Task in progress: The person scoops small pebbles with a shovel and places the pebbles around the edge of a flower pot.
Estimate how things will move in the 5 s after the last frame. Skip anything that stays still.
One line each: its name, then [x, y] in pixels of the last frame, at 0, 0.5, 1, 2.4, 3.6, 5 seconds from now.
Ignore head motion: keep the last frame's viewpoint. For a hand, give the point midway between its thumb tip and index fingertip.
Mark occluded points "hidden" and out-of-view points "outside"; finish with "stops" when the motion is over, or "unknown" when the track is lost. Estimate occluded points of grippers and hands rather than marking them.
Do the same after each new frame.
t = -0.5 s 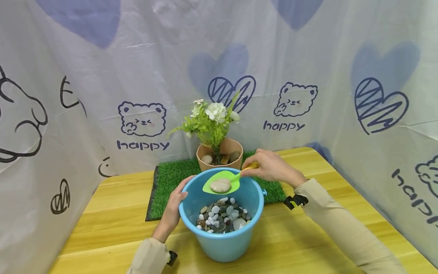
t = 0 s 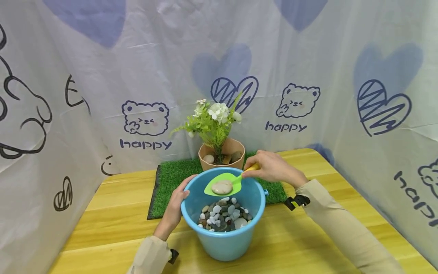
green toy shovel with yellow handle: [232, 182] [235, 177] [239, 159] [233, 155] [234, 148] [233, 148]
large beige oval pebble: [222, 187] [227, 181] [229, 159] stops
right hand: [241, 173] [243, 170] [248, 157] [238, 150] [239, 139] [240, 139]

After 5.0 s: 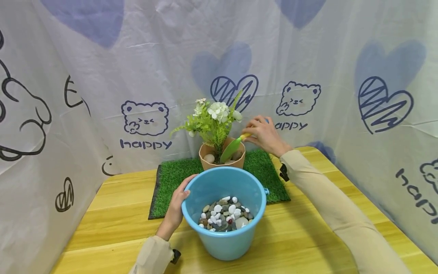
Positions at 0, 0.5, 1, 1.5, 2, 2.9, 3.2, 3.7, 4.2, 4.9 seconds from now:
green toy shovel with yellow handle: [233, 147] [234, 145] [234, 144] [233, 146] [234, 145] [239, 148] [234, 158] [227, 173] [227, 184] [231, 197]
right hand: [240, 138] [242, 138] [245, 137] [245, 142] [246, 145] [251, 148] [246, 154] [239, 162] [237, 170] [239, 181]

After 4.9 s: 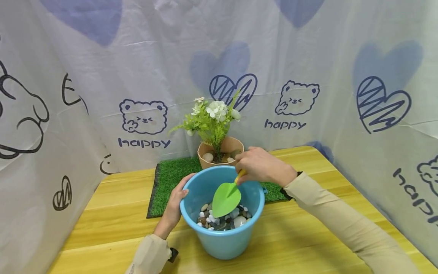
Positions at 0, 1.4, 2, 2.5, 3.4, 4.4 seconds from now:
green toy shovel with yellow handle: [229, 196] [238, 210] [237, 214] [232, 215] [224, 205] [228, 193]
right hand: [237, 180] [239, 192] [240, 199] [236, 199] [235, 189] [235, 180]

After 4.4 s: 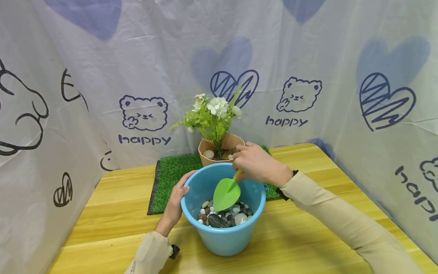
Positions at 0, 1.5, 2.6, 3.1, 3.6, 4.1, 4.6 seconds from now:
green toy shovel with yellow handle: [229, 191] [227, 197] [227, 207] [228, 210] [226, 211] [220, 209] [217, 202]
small dark red pebble: hidden hidden hidden hidden hidden [203, 223] [196, 214]
right hand: [236, 178] [236, 182] [234, 189] [233, 194] [232, 195] [228, 193] [228, 186]

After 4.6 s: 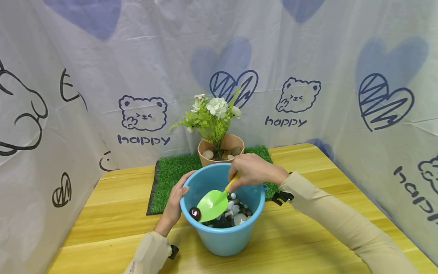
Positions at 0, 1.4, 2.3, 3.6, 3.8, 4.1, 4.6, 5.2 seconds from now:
green toy shovel with yellow handle: [216, 202] [230, 172] [234, 156] [234, 149] stops
small dark red pebble: [196, 214] [209, 178] [214, 157] [217, 150] [218, 152] [217, 156] stops
right hand: [227, 186] [243, 164] [248, 153] [247, 146] [246, 145] [244, 145] [246, 145] [250, 148]

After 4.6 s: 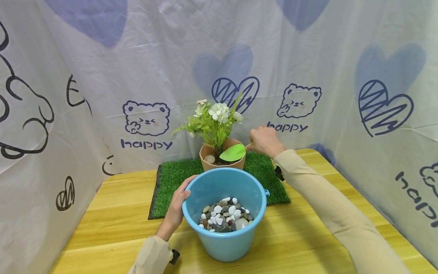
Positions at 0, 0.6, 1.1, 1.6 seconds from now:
green toy shovel with yellow handle: [235, 152] [237, 153] [238, 151] [245, 147]
right hand: [248, 149] [252, 152] [251, 158] [257, 157]

